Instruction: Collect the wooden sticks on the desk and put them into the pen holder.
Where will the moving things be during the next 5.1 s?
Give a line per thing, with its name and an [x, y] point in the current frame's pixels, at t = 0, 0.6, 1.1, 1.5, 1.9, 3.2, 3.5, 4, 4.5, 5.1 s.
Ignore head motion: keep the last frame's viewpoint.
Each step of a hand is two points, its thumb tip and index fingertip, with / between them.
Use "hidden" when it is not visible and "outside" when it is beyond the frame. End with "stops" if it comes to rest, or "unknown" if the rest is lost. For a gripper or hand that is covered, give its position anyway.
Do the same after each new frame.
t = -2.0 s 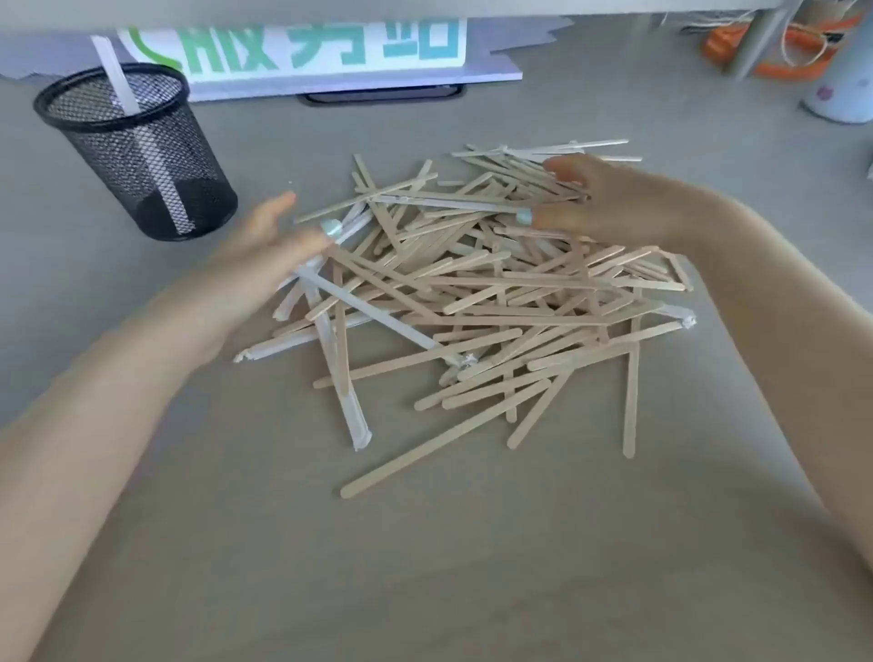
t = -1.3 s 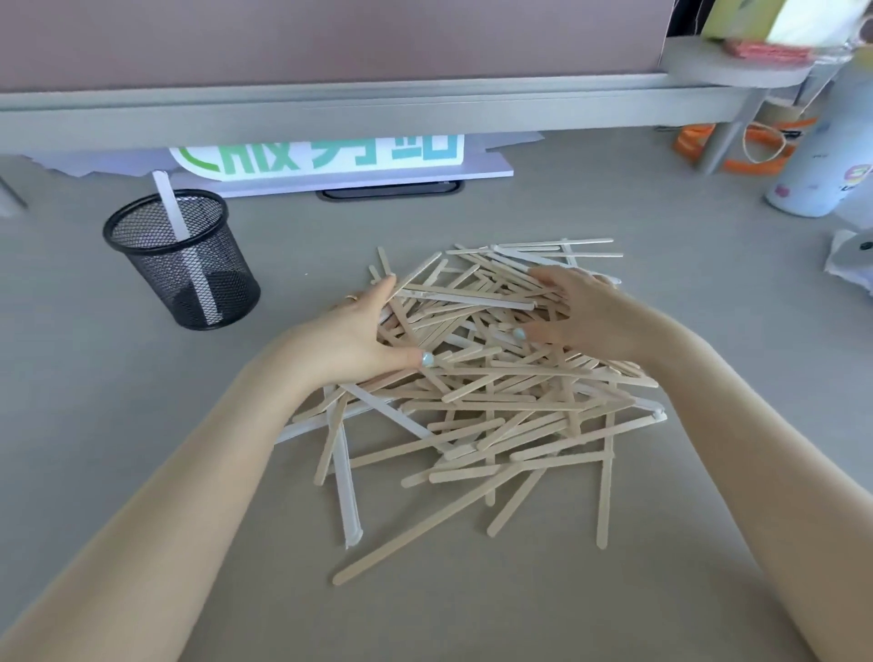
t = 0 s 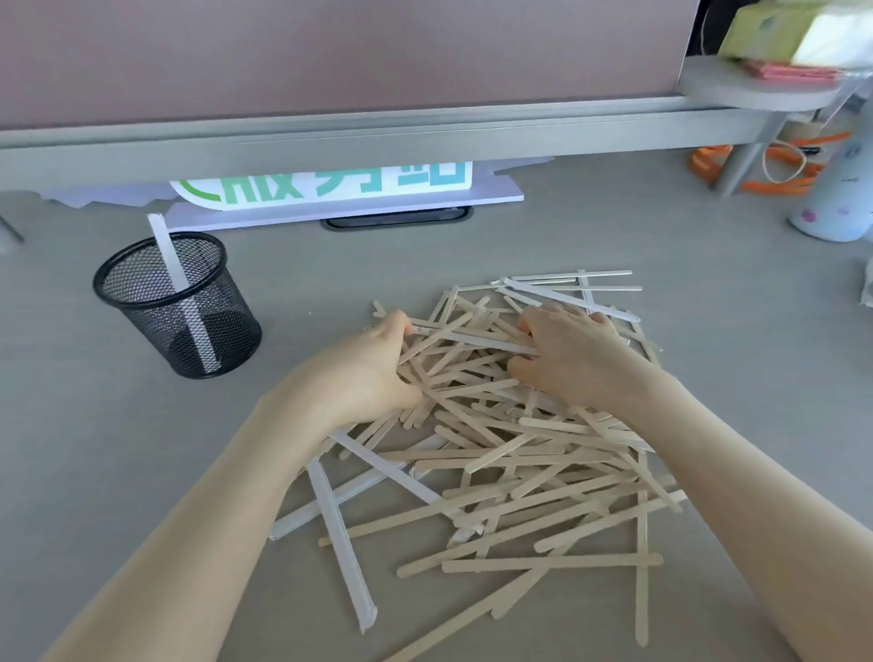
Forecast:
bunch of wooden sticks: [409, 366] [404, 342] [392, 311] [370, 261] [332, 252] [372, 295] [351, 283] [281, 257] [67, 240] [173, 274]
bunch of wooden sticks: [516, 344] [519, 331] [521, 310] [553, 254] [502, 214] [498, 296] [519, 282] [522, 295] [364, 155] [250, 240]
left hand: [423, 389]/[414, 330] [407, 359]/[416, 320] [423, 333]/[420, 308] [401, 254]/[406, 285] [350, 216]/[371, 236] [405, 254]/[379, 297] [390, 234]/[369, 299] [297, 166]/[303, 240] [72, 179]/[117, 205] [162, 186]/[186, 213]
right hand: [511, 353]/[524, 342] [511, 341]/[525, 341] [508, 327]/[517, 330] [522, 261]/[554, 284] [463, 206]/[479, 237] [451, 266]/[481, 309] [479, 223]/[505, 267] [499, 230]/[509, 282] [360, 80]/[346, 140] [222, 187]/[222, 223]

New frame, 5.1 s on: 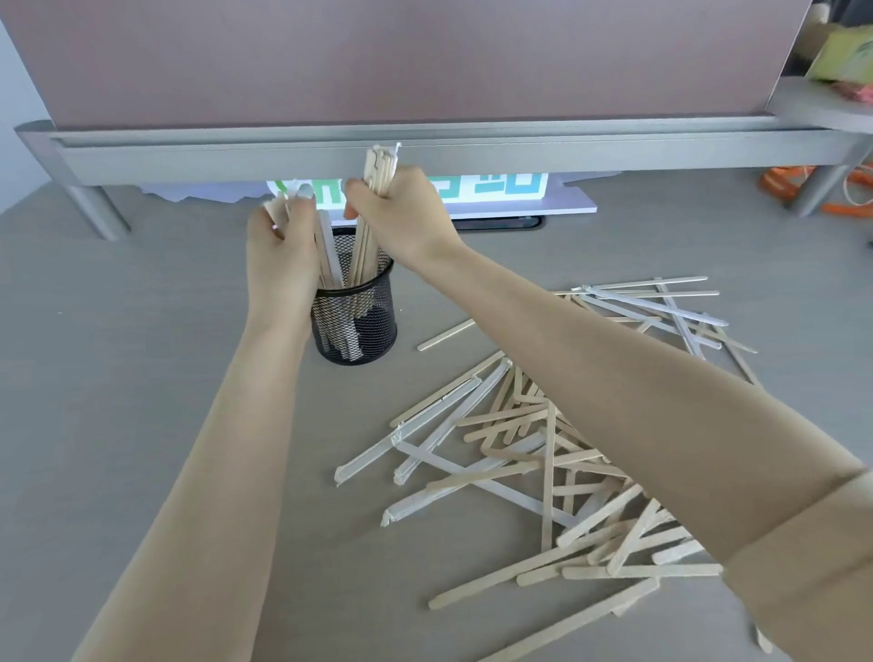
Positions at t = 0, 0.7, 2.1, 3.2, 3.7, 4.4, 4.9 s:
bunch of wooden sticks: [311, 266] [359, 268] [374, 273] [374, 273] [374, 273] hidden hidden
bunch of wooden sticks: [368, 239] [382, 267] [394, 267] [394, 267] [394, 267] hidden hidden
bunch of wooden sticks: hidden hidden [508, 420] [502, 408] [466, 376] [478, 234] [457, 301]
bunch of wooden sticks: hidden hidden [624, 431] [634, 415] [662, 411] [747, 208] [569, 258]
left hand: [307, 186]/[315, 212] [327, 204]/[353, 201] [521, 432]/[532, 333] [505, 411]/[488, 399] [473, 398]/[462, 385] [492, 249]/[479, 287] [491, 270]/[468, 316]
right hand: [353, 189]/[352, 222] [377, 247]/[383, 210] [625, 463]/[591, 399] [612, 428]/[602, 397] [620, 422]/[615, 396] [707, 156]/[734, 225] [526, 239]/[551, 280]

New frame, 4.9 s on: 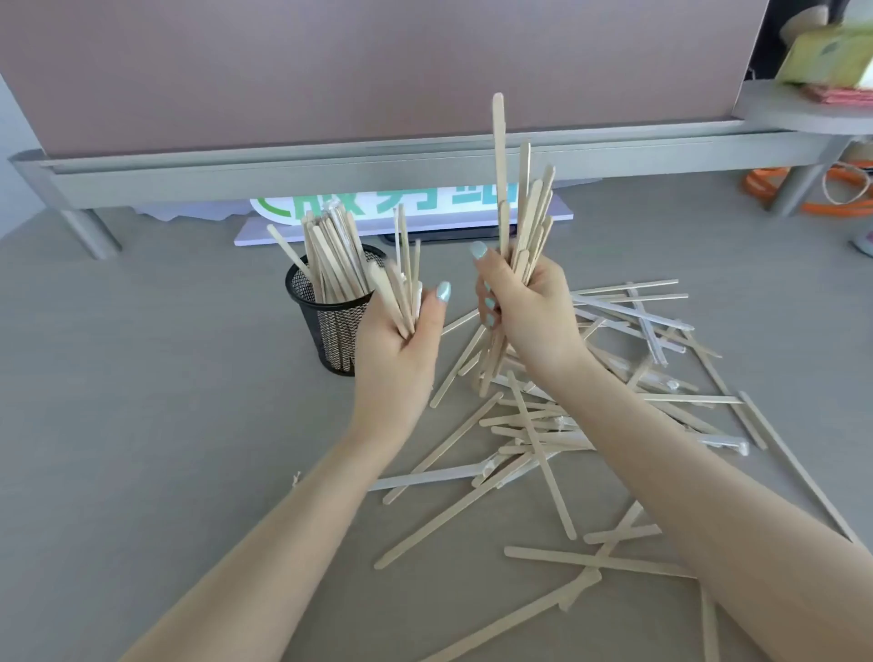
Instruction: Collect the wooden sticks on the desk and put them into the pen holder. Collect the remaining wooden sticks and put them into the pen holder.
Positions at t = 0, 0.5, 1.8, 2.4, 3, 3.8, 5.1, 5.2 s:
bunch of wooden sticks: [402, 311] [414, 315] [253, 200] [315, 267] [318, 277] [330, 282] [354, 310] [354, 310]
bunch of wooden sticks: [516, 266] [508, 305] [504, 322] [351, 177] [347, 280] [351, 288] [381, 303] [381, 303]
left hand: [436, 280]/[413, 325] [445, 285]/[423, 319] [208, 109]/[297, 175] [311, 205]/[299, 195] [289, 199]/[305, 215] [318, 195]/[333, 218] [508, 543]/[469, 375] [529, 603]/[484, 403]
right hand: [475, 249]/[498, 288] [468, 266]/[483, 299] [471, 314]/[516, 335] [347, 155]/[364, 188] [328, 246]/[360, 249] [327, 249]/[360, 260] [635, 360]/[636, 345] [659, 369]/[670, 353]

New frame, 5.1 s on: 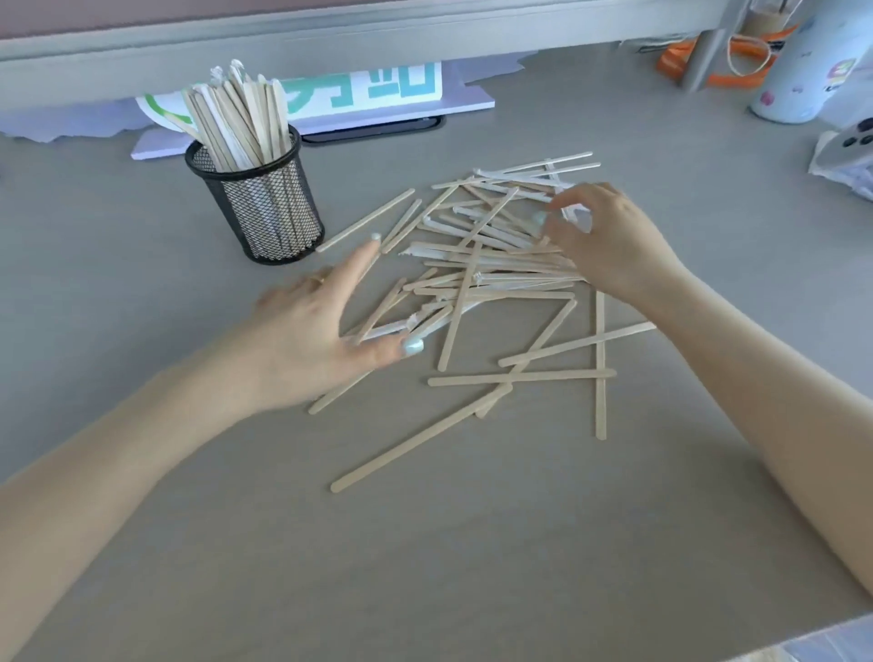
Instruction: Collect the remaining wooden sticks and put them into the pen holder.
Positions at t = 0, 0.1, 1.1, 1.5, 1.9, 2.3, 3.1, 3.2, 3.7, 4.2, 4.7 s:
bunch of wooden sticks: hidden hidden [424, 307] [432, 307] [431, 292] [414, 285] [434, 287] [431, 286] [423, 281] [413, 283] [390, 268]
bunch of wooden sticks: [498, 262] [498, 262] [498, 248] [497, 250] [488, 241] [491, 241] [495, 255] [494, 255] [482, 250] [474, 240] [487, 223]
left hand: [417, 351]/[382, 234] [436, 392]/[397, 253] [439, 298]/[437, 239] [479, 373]/[461, 241] [466, 308]/[454, 252] [460, 311]/[429, 228] [438, 291]/[422, 257] [440, 290]/[425, 261] [425, 289]/[419, 267] [406, 282]/[407, 266] [380, 266]/[388, 265]
right hand: [542, 211]/[546, 203] [564, 217]/[578, 208] [531, 210]/[519, 183] [547, 353]/[520, 222] [487, 276]/[488, 230] [486, 277]/[477, 207] [481, 266]/[489, 241] [481, 263]/[485, 239] [491, 265]/[488, 245] [502, 254]/[492, 243] [496, 235]/[498, 218]

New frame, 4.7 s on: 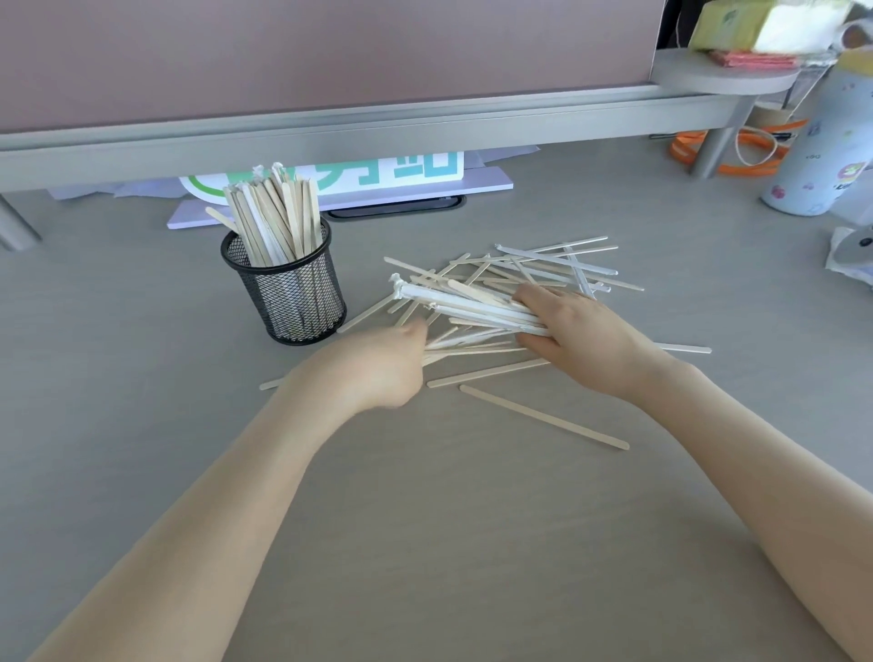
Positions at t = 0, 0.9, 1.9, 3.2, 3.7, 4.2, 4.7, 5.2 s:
bunch of wooden sticks: [409, 355] [354, 226] [347, 237] [332, 279] [343, 290] [222, 178] [249, 230] [260, 243]
bunch of wooden sticks: [507, 314] [560, 150] [562, 158] [507, 263] [504, 282] [504, 275] [324, 151] [324, 219]
left hand: [400, 354]/[408, 351] [404, 235]/[393, 244] [369, 224]/[379, 261] [350, 205]/[336, 247] [375, 218]/[362, 256] outside/[4, 30] [228, 150]/[250, 198] [240, 148]/[246, 162]
right hand: [516, 328]/[518, 310] [517, 143]/[547, 191] [515, 149]/[529, 196] [459, 228]/[488, 253] [454, 236]/[471, 261] [465, 240]/[498, 263] [303, 98]/[313, 134] [280, 191]/[301, 170]

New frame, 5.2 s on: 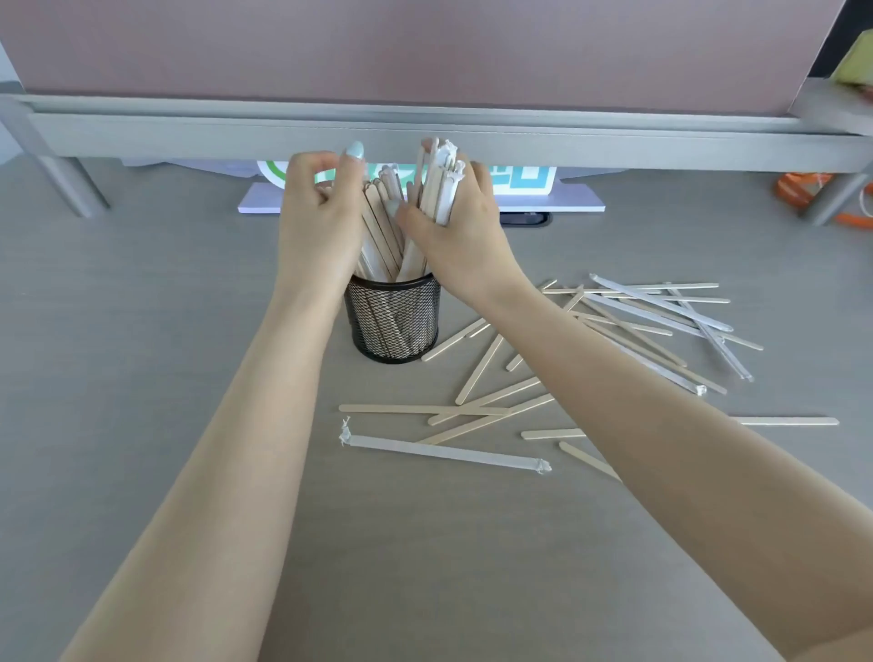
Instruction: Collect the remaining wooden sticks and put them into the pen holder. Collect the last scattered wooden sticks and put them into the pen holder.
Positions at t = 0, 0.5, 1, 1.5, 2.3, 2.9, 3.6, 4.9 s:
bunch of wooden sticks: [357, 252] [376, 247] hidden hidden [375, 262] stops
bunch of wooden sticks: [426, 232] [403, 240] [420, 246] [412, 251] [400, 260] stops
bunch of wooden sticks: [471, 410] [471, 410] [471, 410] [471, 410] [499, 411] [527, 384] [562, 385] [565, 375]
bunch of wooden sticks: [655, 321] [655, 321] [655, 321] [655, 321] [655, 321] [655, 321] [661, 310] [629, 319]
left hand: [356, 146]/[355, 161] [416, 133]/[399, 129] [415, 156]/[423, 182] [489, 184]/[498, 178] [533, 494]/[512, 359] [586, 438]/[545, 330] [622, 452]/[576, 311] [590, 397]/[596, 349]
right hand: [389, 198]/[408, 174] [357, 241]/[381, 179] [391, 255]/[414, 175] [420, 414]/[432, 338] [562, 472]/[563, 372] [640, 464]/[643, 366] [702, 296]/[714, 285] [638, 327]/[619, 296]

